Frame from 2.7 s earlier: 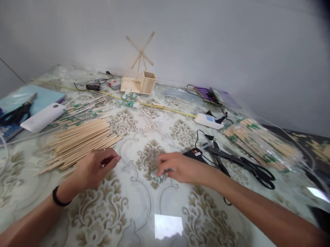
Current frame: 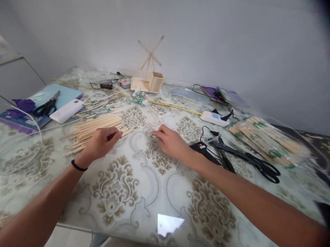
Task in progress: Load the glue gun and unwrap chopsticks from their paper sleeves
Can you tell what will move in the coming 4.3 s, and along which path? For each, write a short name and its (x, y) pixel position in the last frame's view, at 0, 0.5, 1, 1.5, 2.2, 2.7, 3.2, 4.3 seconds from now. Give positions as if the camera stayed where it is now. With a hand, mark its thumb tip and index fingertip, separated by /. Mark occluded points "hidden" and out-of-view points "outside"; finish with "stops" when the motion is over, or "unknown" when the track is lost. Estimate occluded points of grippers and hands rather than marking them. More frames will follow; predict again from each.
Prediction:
crumpled green and white chopstick wrapper: (153, 137) (150, 126) hidden hidden (165, 138) (178, 141) (174, 141) (161, 161)
black glue gun with orange trigger: (201, 148) (201, 148) (201, 148) (201, 148) (201, 148) (201, 148) (201, 148) (227, 180)
left hand: (121, 133)/(119, 140) (116, 135)/(114, 121) (109, 131)/(109, 120) stops
right hand: (156, 139)/(150, 136) (147, 127)/(146, 121) (138, 125)/(138, 120) (132, 120)/(132, 114) (164, 134)/(160, 129) (178, 134)/(173, 130) (177, 138)/(174, 133) (245, 185)/(237, 182)

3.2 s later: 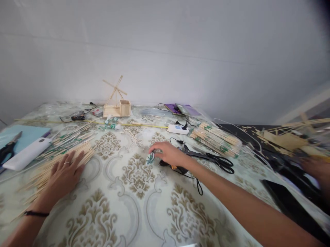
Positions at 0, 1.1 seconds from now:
crumpled green and white chopstick wrapper: (150, 159) (141, 184)
black glue gun with orange trigger: (173, 166) (198, 186)
right hand: (148, 157)/(146, 153) (209, 187)/(204, 186)

